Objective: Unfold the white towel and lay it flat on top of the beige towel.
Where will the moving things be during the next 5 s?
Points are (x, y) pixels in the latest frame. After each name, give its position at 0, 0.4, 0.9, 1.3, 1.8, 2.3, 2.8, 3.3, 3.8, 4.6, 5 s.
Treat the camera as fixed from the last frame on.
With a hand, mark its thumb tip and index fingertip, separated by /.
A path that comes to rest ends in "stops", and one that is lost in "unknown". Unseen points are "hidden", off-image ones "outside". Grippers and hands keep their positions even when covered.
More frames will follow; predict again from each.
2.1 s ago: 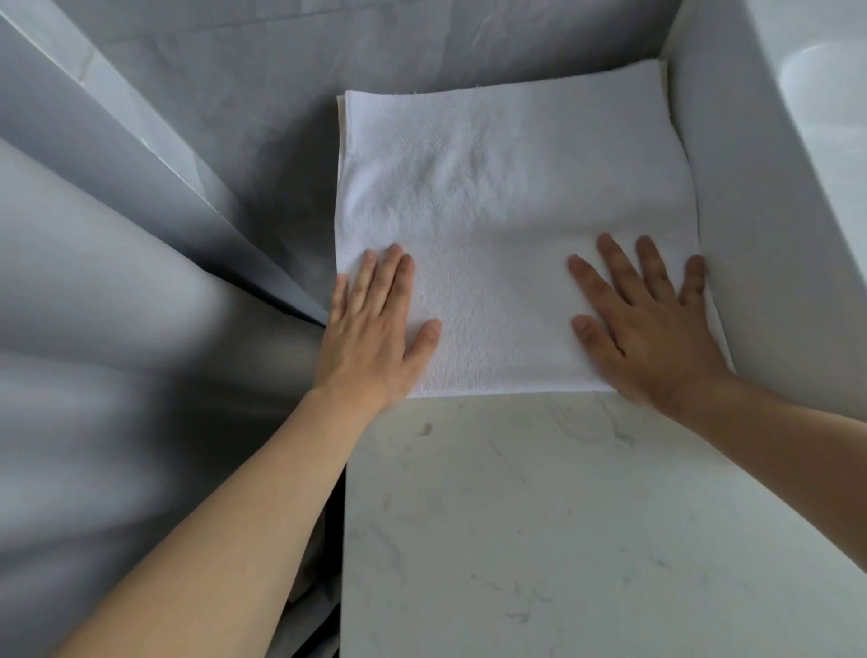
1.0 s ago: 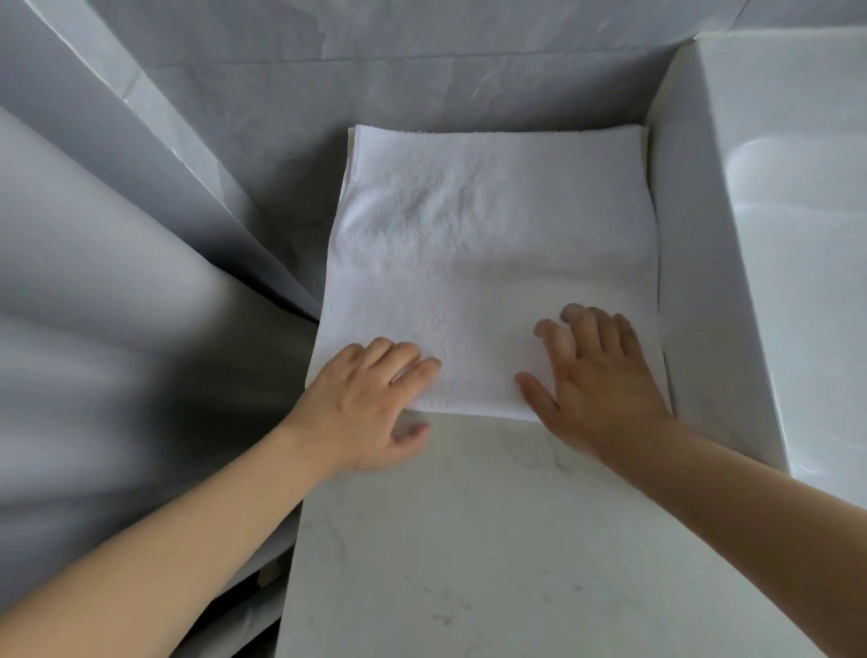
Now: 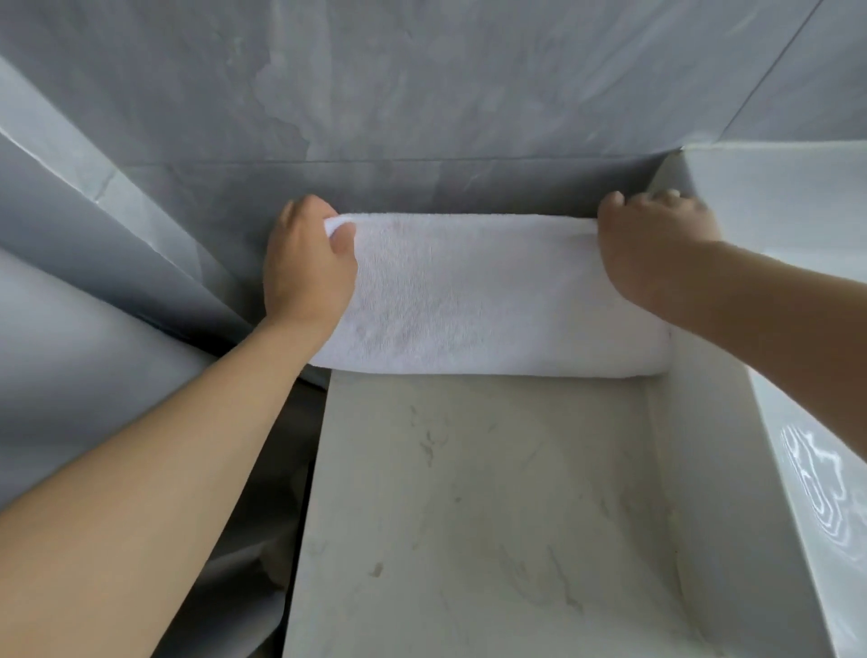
left hand: (339, 218)/(330, 225) (346, 217)/(339, 218) (365, 213)/(356, 222) (383, 237)/(373, 197) (433, 278)/(405, 226) (428, 271)/(388, 221) (482, 498)/(465, 432) (485, 501)/(471, 428) (483, 487)/(471, 420) outside outside
right hand: (633, 231)/(629, 205) (620, 220)/(620, 199) (615, 229)/(618, 212) (579, 252)/(584, 222) (525, 284)/(542, 236) (532, 284)/(545, 236) (562, 499)/(569, 437) (563, 499)/(568, 431) (559, 484)/(568, 422) outside outside

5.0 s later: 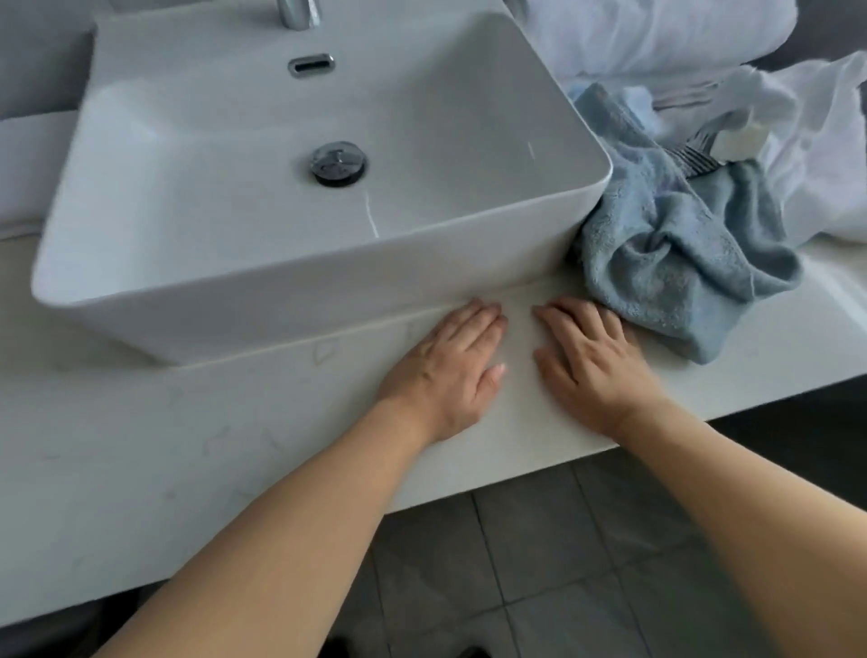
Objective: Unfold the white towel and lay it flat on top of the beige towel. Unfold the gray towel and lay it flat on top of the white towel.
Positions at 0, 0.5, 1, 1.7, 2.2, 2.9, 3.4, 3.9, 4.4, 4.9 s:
gray towel with striped border: (677, 237) (677, 237) (677, 237) (645, 261) (546, 388) outside outside outside outside outside
left hand: (498, 362)/(491, 318) (493, 358)/(496, 314) (604, 266)/(568, 251) (644, 288)/(657, 246) (519, 367)/(482, 366) outside outside outside outside outside
right hand: (539, 348)/(538, 312) (550, 341)/(544, 311) (688, 288)/(689, 254) (694, 302)/(688, 286) (598, 394)/(588, 339) (37, 402)/(13, 374) outside/(33, 361) (34, 371)/(57, 348) (65, 265)/(30, 264) (79, 190)/(108, 200)

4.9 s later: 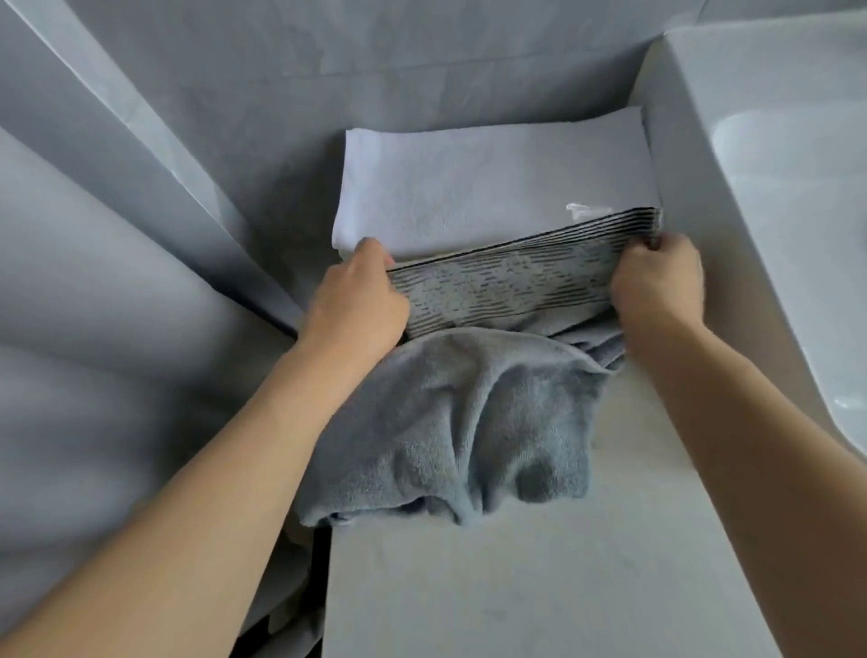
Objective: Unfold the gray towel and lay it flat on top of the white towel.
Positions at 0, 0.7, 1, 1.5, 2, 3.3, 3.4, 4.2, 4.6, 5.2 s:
gray towel with striped border: (474, 373) (483, 270) (474, 267) (479, 261) (472, 255) (481, 232) (479, 230) (480, 227) (471, 234) (471, 244)
left hand: (377, 278)/(389, 267) (411, 164)/(394, 169) (404, 127)/(392, 138) (407, 138)/(392, 145) (400, 121)/(379, 134) (454, 266)/(438, 226) (455, 262)/(440, 219) (456, 260)/(438, 220) (409, 308)/(398, 261) (396, 312)/(369, 318)
right hand: (642, 242)/(633, 248) (605, 152)/(602, 142) (606, 144)/(606, 146) (553, 158)/(543, 152) (508, 172)/(512, 153) (514, 174)/(512, 150) (517, 174)/(514, 150) (514, 314)/(517, 288) (514, 312)/(517, 286) (517, 292)/(520, 258)

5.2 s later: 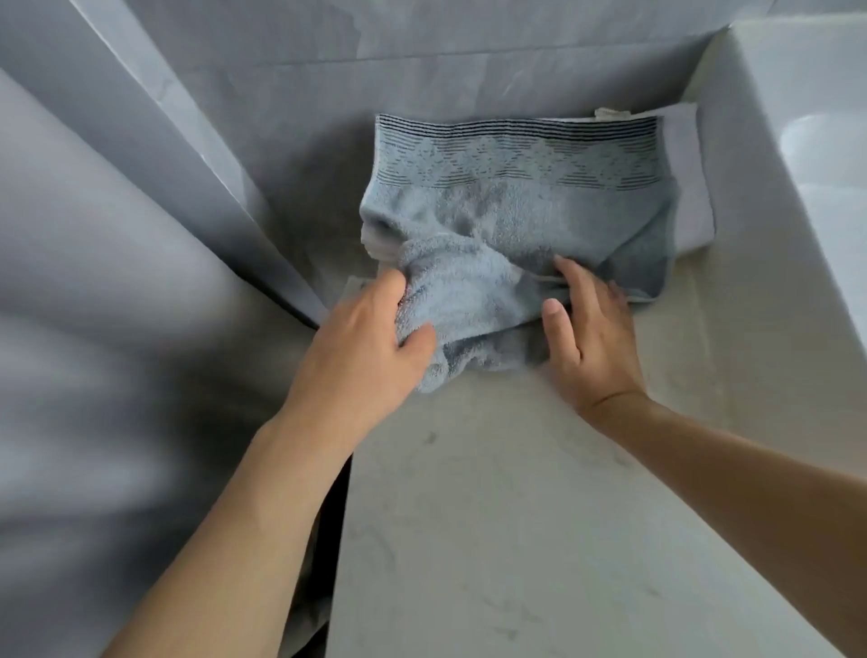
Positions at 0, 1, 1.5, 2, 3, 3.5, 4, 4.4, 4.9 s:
gray towel with striped border: (508, 244) (539, 338) (557, 419) (518, 465) (511, 377) (549, 371) (571, 360) (550, 351) (520, 364)
left hand: (424, 312)/(395, 316) (560, 516)/(521, 524) (604, 543)/(571, 556) (336, 456)/(317, 441) (390, 149)/(388, 157) (663, 164)/(637, 167) (709, 111)/(689, 137) (651, 170)/(635, 154) (437, 160)/(408, 140)
right hand: (552, 297)/(556, 261) (605, 447)/(583, 422) (634, 427)/(648, 444) (662, 455)/(636, 406) (583, 332)/(586, 282) (602, 325)/(605, 293) (610, 327)/(622, 303) (618, 322)/(634, 284) (619, 323)/(630, 289)

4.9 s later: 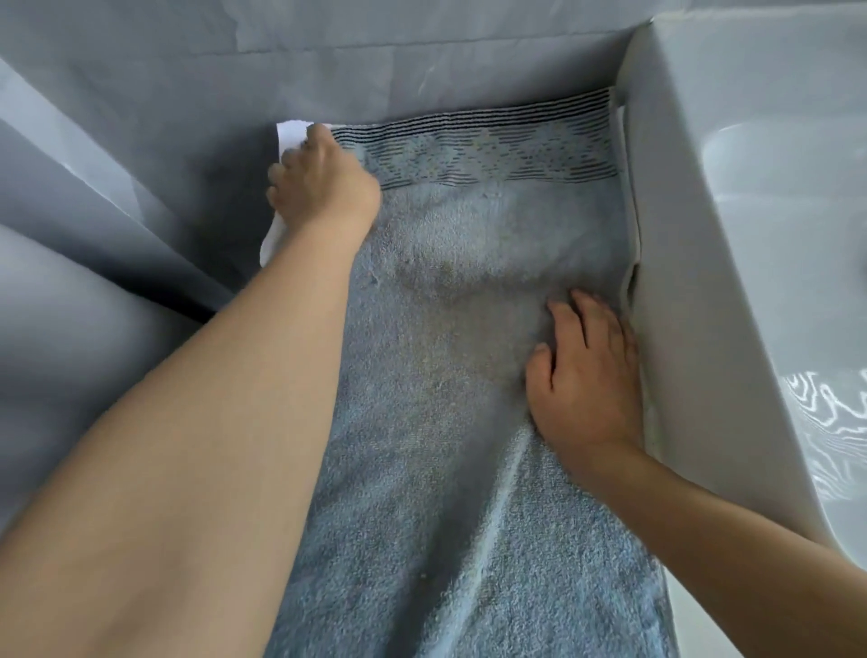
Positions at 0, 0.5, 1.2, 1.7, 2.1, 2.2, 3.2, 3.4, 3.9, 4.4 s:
gray towel with striped border: (461, 380) (465, 401) (465, 401) (465, 401) (465, 401) (465, 401) (465, 401) (465, 401) (465, 401) (472, 397)
left hand: (349, 169)/(316, 145) (444, 404)/(421, 342) (430, 410)/(413, 343) (436, 639)/(419, 542) (428, 588)/(389, 501) (426, 583)/(388, 499) (416, 493)/(382, 417) (415, 490)/(381, 415) outside outside
right hand: (549, 346)/(561, 306) (545, 341)/(558, 294) (562, 527)/(562, 448) (569, 526)/(567, 445) (565, 527)/(563, 445) (554, 485)/(562, 439) (526, 378)/(530, 327) (571, 492)/(583, 436) outside outside

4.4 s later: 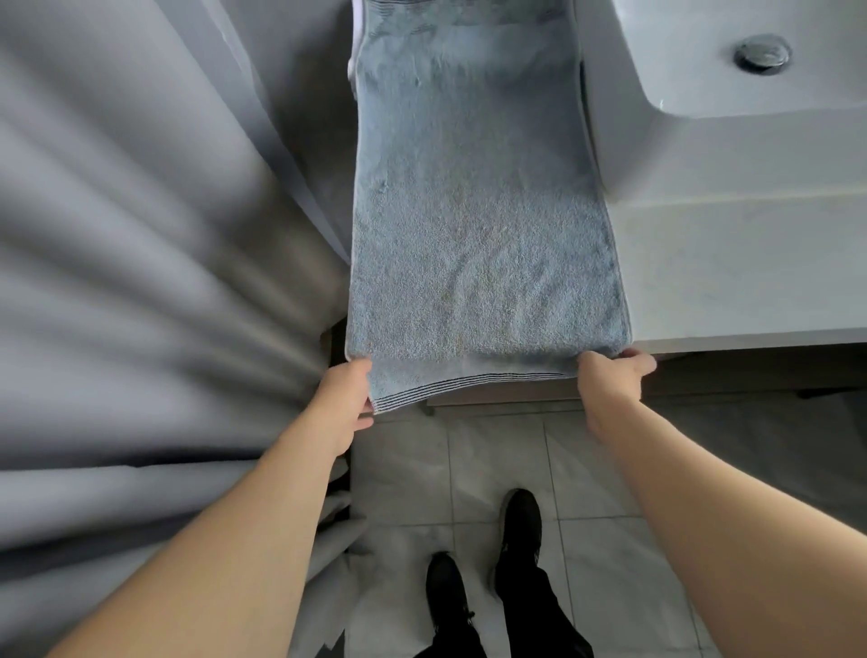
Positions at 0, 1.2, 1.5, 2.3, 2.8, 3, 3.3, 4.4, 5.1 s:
gray towel with striped border: (481, 210) (469, 163) (461, 175) (470, 184) (476, 193) (477, 196) stops
left hand: (371, 360)/(378, 366) (332, 132)/(336, 117) (324, 58)/(334, 79) outside/(350, 10) outside/(367, 10) outside/(372, 2) outside (379, 2)/outside (376, 19)/(368, 20)
right hand: (590, 362)/(619, 354) (618, 116)/(614, 92) (587, 14)/(575, 49) outside outside outside outside (467, 3)/(466, 1) (447, 14)/(448, 5)

